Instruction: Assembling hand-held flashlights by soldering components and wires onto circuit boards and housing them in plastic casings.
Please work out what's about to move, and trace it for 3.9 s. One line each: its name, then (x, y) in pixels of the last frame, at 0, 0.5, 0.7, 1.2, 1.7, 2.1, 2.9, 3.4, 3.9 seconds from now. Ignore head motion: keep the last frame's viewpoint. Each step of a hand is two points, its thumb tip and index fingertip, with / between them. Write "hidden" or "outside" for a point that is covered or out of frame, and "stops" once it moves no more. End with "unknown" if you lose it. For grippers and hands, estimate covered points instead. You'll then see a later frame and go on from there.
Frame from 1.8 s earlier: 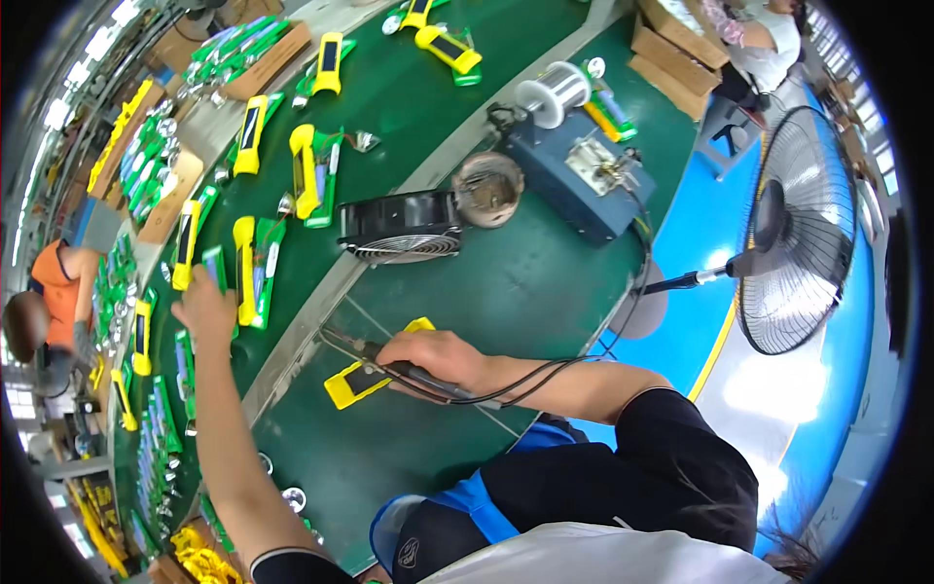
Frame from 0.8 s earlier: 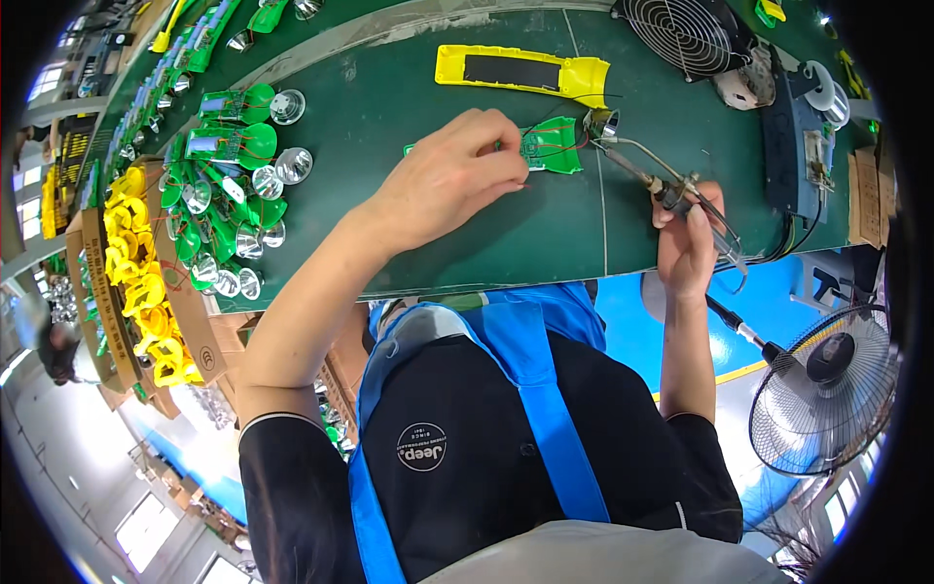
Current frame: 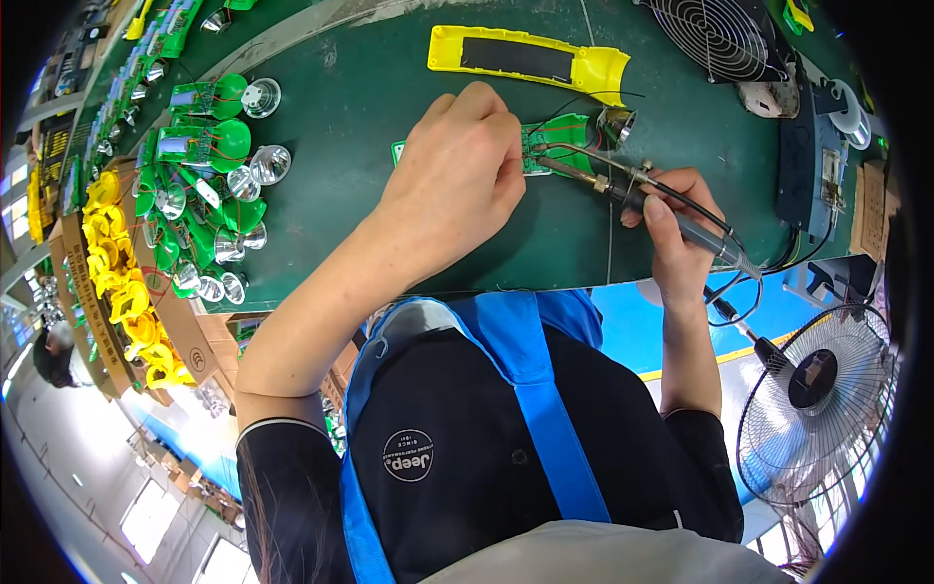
soldering iron with solder feeder: (649, 207) (662, 203) (665, 189) (655, 87) (665, 135) (636, 139) (637, 141) (647, 142) (662, 143)
yellow casing half with solar panel: (527, 61) (527, 61) (527, 61) (523, 55) (553, 121) stops
green casing half with circuit board and battery: (493, 152) (494, 151) (494, 150) (478, 196) (460, 192) stops
right hand: (649, 197)/(649, 190) (666, 198)/(661, 184) (682, 198)/(675, 178) (628, 78)/(645, 47) (668, 138)/(666, 123) (634, 125)/(632, 125) (640, 127)/(638, 124) (649, 134)/(644, 128) (682, 150)/(669, 135)

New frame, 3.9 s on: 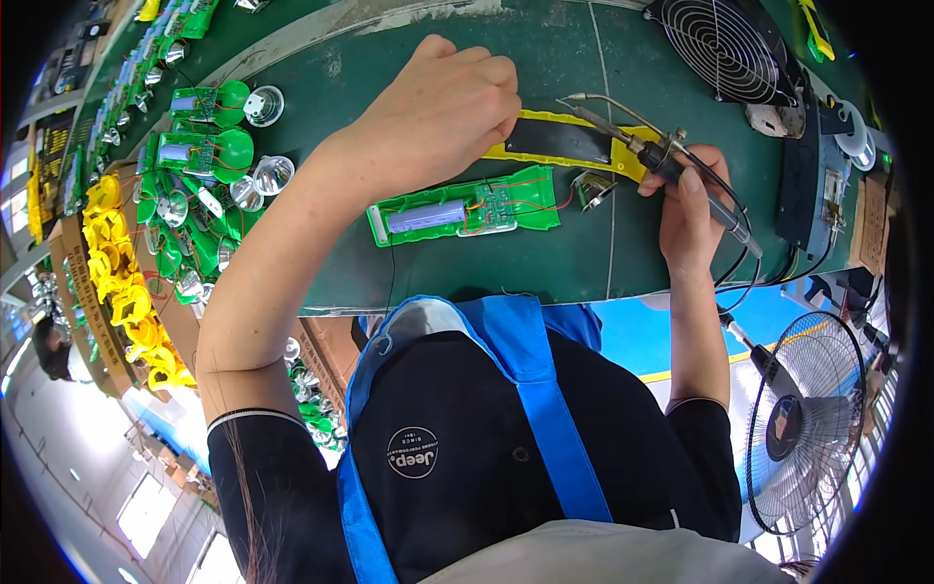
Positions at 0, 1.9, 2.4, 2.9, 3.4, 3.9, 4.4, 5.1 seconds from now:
soldering iron with solder feeder: (667, 164) (703, 157) (682, 166) (698, 179) (719, 180) (711, 188) (704, 214) (696, 211)
yellow casing half with solar panel: (562, 142) (548, 160) (548, 161) (547, 163) (549, 163) (550, 155) stops
left hand: (491, 131)/(488, 129) (550, 177)/(558, 169) (559, 165)/(550, 164) (566, 169)/(553, 169) (548, 171)/(553, 166) (400, 280)/(428, 265) (397, 239)/(427, 215) (491, 231)/(504, 230)
right hand: (686, 172)/(674, 155) (724, 172)/(702, 152) (687, 159)/(683, 153) (701, 170)/(695, 165) (743, 185)/(722, 172) (738, 199)/(711, 178) (729, 227)/(707, 205) (722, 218)/(701, 198)

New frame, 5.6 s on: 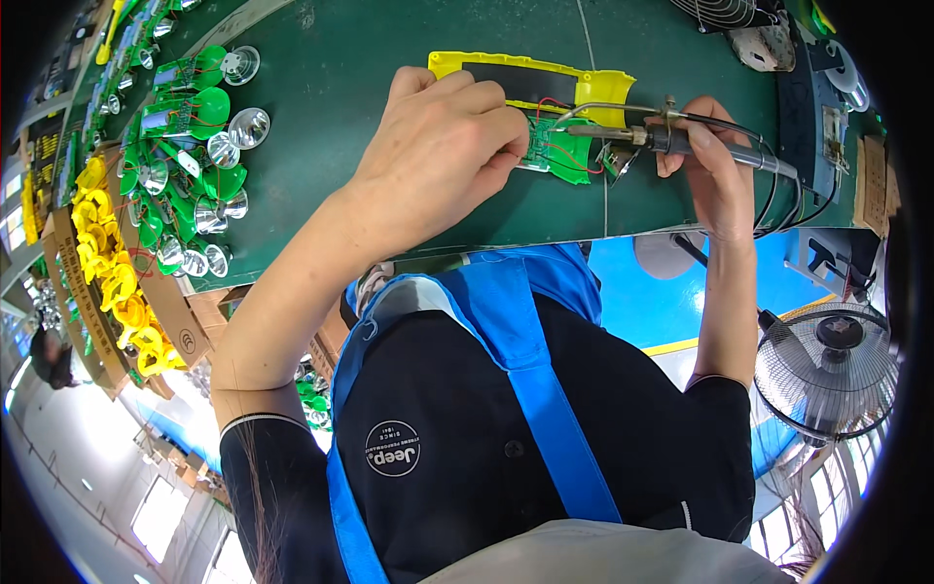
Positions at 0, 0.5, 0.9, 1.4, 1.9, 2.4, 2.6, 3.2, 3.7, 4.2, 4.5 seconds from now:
soldering iron with solder feeder: (674, 140) (656, 144) (655, 146) (689, 154) (719, 144) (720, 154) (710, 154) (707, 171) (716, 157) (726, 156) (730, 147)
yellow casing half with solar panel: (531, 83) (531, 83) (531, 83) (531, 83) (526, 75) outside hidden outside stops
green casing half with circuit board and battery: (499, 143) (499, 143) (499, 143) (499, 143) (499, 143) outside outside outside stops
left hand: (507, 153)/(503, 155) (510, 146)/(504, 150) (509, 144)/(503, 148) (503, 148)/(503, 148) (476, 89)/(476, 42) outside outside outside outside outside outside
right hand: (695, 128)/(675, 128) (657, 129)/(656, 131) (662, 132)/(658, 130) (707, 140)/(685, 138) (758, 154)/(731, 139) (746, 168)/(730, 153) (735, 166)/(719, 154) (737, 184)/(718, 171) (742, 166)/(724, 154) (749, 167)/(732, 158) (751, 164)/(733, 145)

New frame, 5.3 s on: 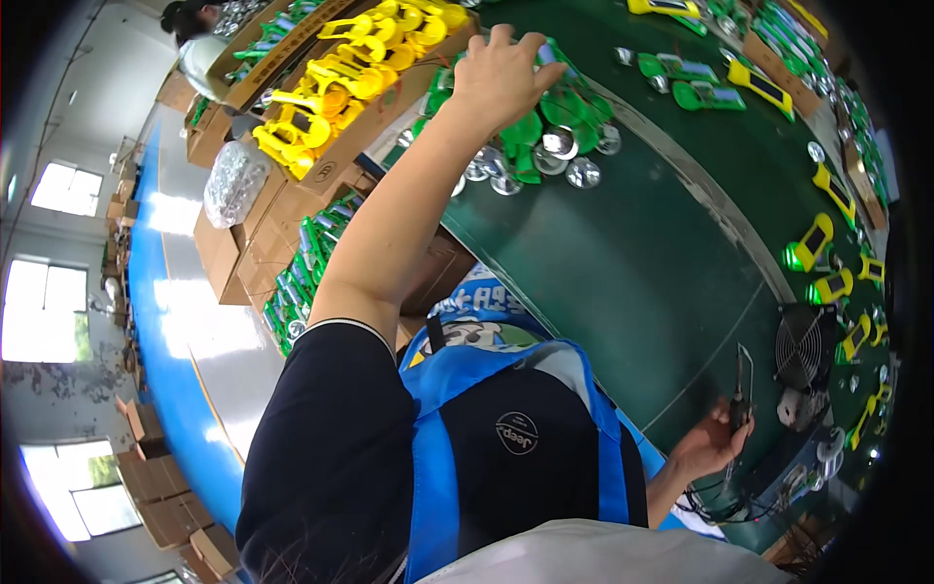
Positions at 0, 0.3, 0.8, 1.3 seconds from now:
soldering iron with solder feeder: (738, 412) (759, 404) (750, 380) (743, 406)
left hand: (557, 71)/(531, 34) (336, 38)/outside (387, 42)/(452, 14) (408, 33)/(450, 14)
right hand: (745, 430)/(746, 412) (759, 425)/(758, 406) (761, 401)/(753, 387) (750, 430)/(748, 408)

